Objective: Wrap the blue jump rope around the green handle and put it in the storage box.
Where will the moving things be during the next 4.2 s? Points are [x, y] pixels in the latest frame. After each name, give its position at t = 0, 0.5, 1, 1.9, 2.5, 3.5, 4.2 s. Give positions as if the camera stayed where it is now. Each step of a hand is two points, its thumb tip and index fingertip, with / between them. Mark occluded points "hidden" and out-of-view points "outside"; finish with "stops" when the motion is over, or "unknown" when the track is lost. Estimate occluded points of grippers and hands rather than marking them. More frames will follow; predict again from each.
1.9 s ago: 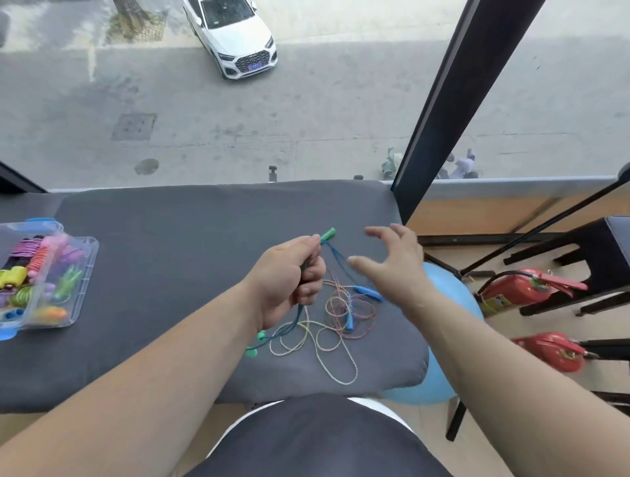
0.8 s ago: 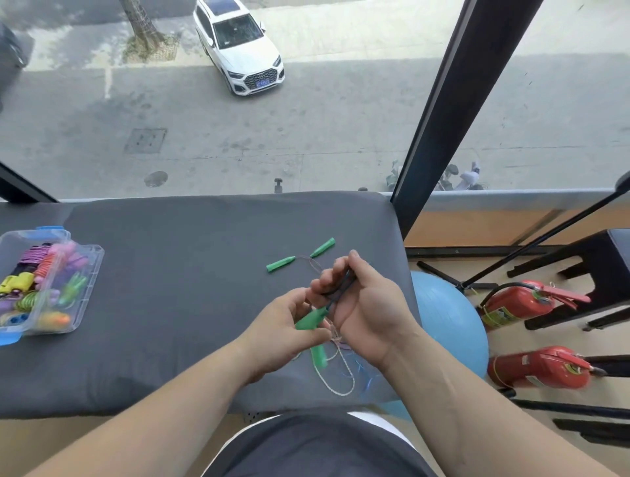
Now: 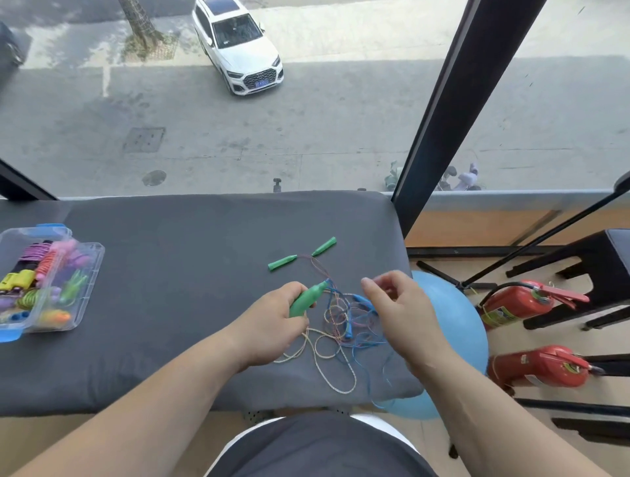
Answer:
blue jump rope with green handles: [307, 300] [313, 300] [292, 273] [288, 271] [296, 289] [334, 316] [315, 284]
left hand: [302, 318]/[311, 309] [325, 325]/[330, 310] [313, 288]/[304, 281] [302, 260]/[295, 257] [314, 275]/[303, 275] [340, 335]/[323, 312] [317, 292]/[300, 290]
right hand: [364, 279]/[365, 290] [327, 277]/[337, 307] [318, 291]/[332, 312] [289, 301]/[321, 287] [301, 304]/[321, 285] [350, 329]/[352, 317] [365, 290]/[373, 300]

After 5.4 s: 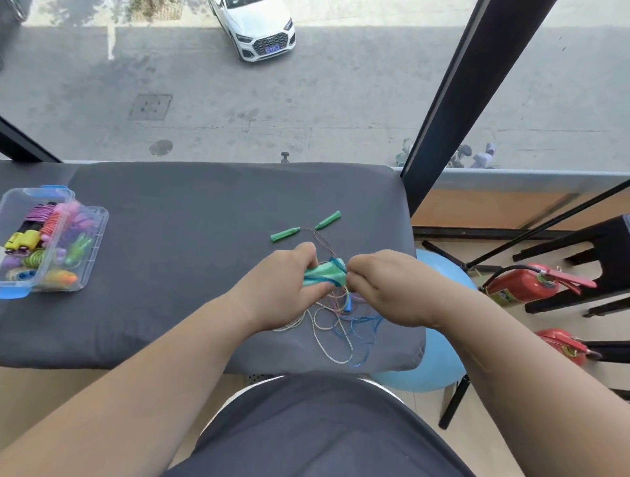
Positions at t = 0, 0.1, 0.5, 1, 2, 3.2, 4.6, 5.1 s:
blue jump rope with green handles: [323, 274] [323, 267] [324, 231] [315, 294] [334, 321] [279, 259] [149, 292] [142, 244]
left hand: [332, 283]/[308, 276] [330, 274]/[308, 269] [320, 237]/[300, 247] [315, 300]/[295, 296] [329, 324]/[316, 316] [276, 261]/[270, 272] [137, 294]/[132, 289] [149, 247]/[135, 252]
right hand: [347, 273]/[363, 286] [352, 275]/[364, 292] [352, 271]/[358, 290] [330, 279]/[344, 282] [348, 291]/[351, 300] [299, 259]/[300, 256] [157, 260]/[171, 264] [155, 241]/[155, 239]

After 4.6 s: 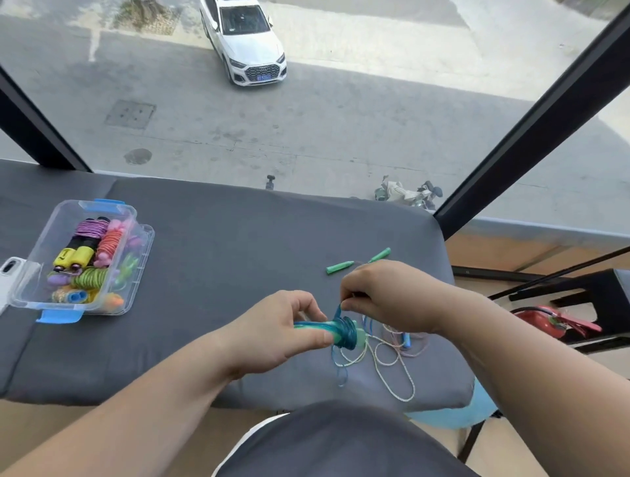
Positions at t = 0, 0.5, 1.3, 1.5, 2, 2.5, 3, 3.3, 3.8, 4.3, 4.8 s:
blue jump rope with green handles: [338, 332] [325, 284] [350, 290] [344, 332] [325, 284] [346, 270] [338, 332] [327, 292] [344, 293] [357, 259] [356, 248]
left hand: [333, 335]/[322, 330] [330, 288]/[309, 291] [339, 294]/[322, 299] [341, 336]/[325, 326] [326, 283]/[310, 293] [335, 263]/[343, 278] [340, 328]/[318, 326] [332, 286]/[312, 297] [338, 286]/[329, 296] [340, 258]/[339, 273] [338, 245]/[348, 257]
right hand: [340, 300]/[346, 304] [350, 284]/[336, 280] [361, 300]/[359, 308] [350, 299]/[361, 301] [341, 289]/[357, 303] [356, 297]/[348, 311] [344, 294]/[348, 298] [342, 286]/[343, 297] [362, 290]/[356, 281] [362, 277]/[352, 261] [375, 273]/[375, 274]

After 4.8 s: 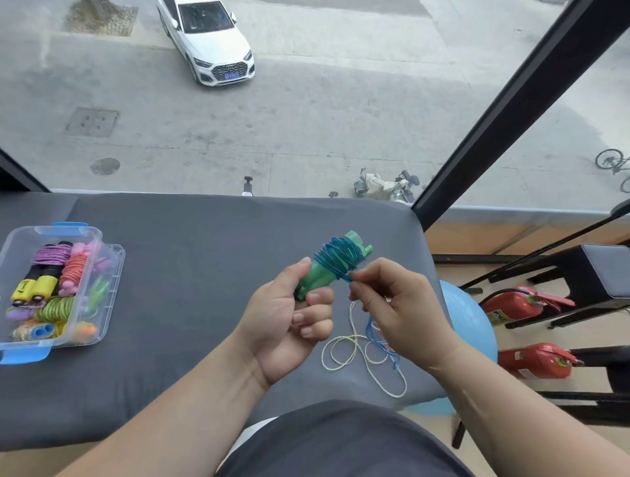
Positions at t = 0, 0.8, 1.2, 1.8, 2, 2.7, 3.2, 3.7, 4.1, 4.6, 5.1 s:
blue jump rope with green handles: [333, 262] [346, 297] [341, 301] [312, 291] [315, 263] [351, 338] [316, 301] [339, 278] [345, 263] [344, 262] [344, 293]
left hand: [313, 261]/[324, 273] [327, 287]/[319, 306] [322, 302]/[318, 315] [303, 292]/[288, 299] [295, 260]/[289, 277] [339, 329]/[324, 335] [313, 286]/[303, 305] [316, 269]/[323, 280] [317, 253]/[336, 275] [310, 250]/[318, 243] [332, 304]/[357, 270]
right hand: [354, 285]/[354, 286] [365, 294]/[365, 297] [380, 273]/[383, 279] [338, 262]/[338, 278] [336, 278]/[325, 291] [350, 310]/[353, 322] [332, 289]/[322, 301] [336, 299]/[338, 299] [345, 295]/[352, 290] [341, 295]/[337, 296] [358, 287]/[351, 315]

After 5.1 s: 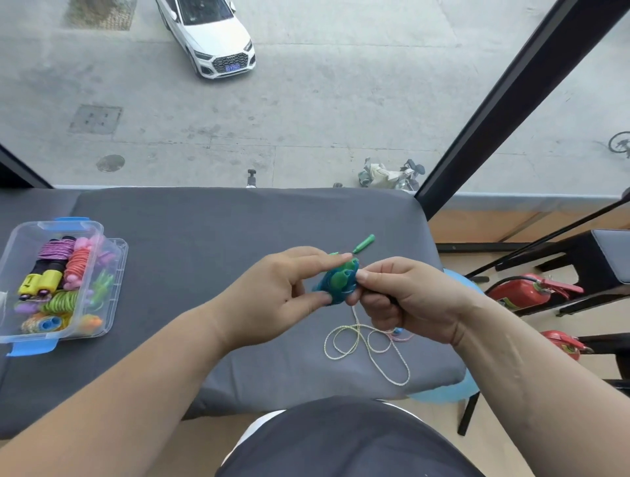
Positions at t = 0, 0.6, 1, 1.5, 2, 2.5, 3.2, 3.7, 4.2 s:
blue jump rope with green handles: [340, 280] [334, 297] [324, 298] [325, 305] [326, 308] [332, 304] [414, 315] [430, 312] [348, 315]
left hand: [328, 291]/[353, 256] [347, 306]/[341, 287] [342, 294]/[328, 282] [335, 324]/[343, 299] [333, 326]/[342, 294] [337, 320]/[339, 281] [428, 331]/[430, 300] [435, 300]/[434, 309] [349, 289]/[344, 303]
right hand: [353, 274]/[347, 302] [355, 288]/[360, 312] [355, 285]/[355, 298] [358, 302]/[358, 301] [355, 300]/[359, 300] [364, 289]/[363, 291] [441, 302]/[443, 302] [442, 301]/[447, 305] [351, 314]/[355, 310]

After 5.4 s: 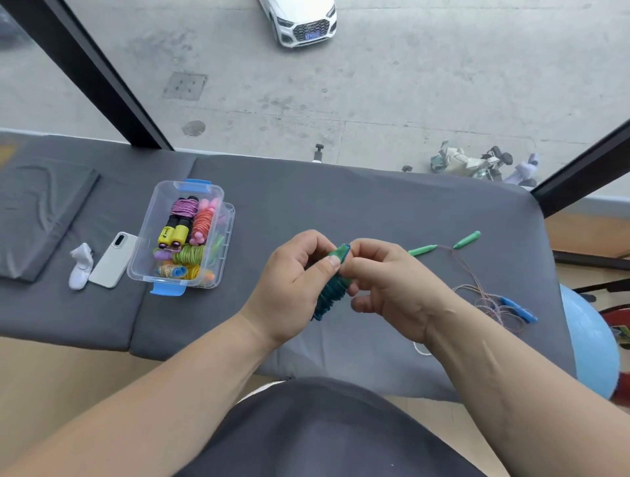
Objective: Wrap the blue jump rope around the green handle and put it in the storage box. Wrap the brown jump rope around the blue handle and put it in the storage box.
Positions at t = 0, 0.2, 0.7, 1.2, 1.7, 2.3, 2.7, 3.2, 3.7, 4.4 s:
blue jump rope with green handles: [332, 282] [312, 270] [205, 247] [178, 253] [192, 261] [193, 259] [193, 259] [193, 259] hidden hidden
left hand: [337, 255]/[337, 266] [316, 242]/[312, 241] [206, 251]/[208, 230] [174, 263]/[179, 246] [192, 259]/[190, 248] [197, 254]/[191, 249] [296, 263]/[289, 258] [418, 304]/[405, 294] [467, 312]/[453, 302] [454, 296]/[453, 297]
right hand: [337, 274]/[346, 272] [321, 257]/[324, 260] [218, 235]/[223, 227] [184, 258]/[189, 253] [196, 268]/[203, 261] [209, 264]/[221, 254] [332, 297]/[337, 294] [473, 321]/[469, 320] [515, 327]/[511, 326] [499, 317]/[496, 299]

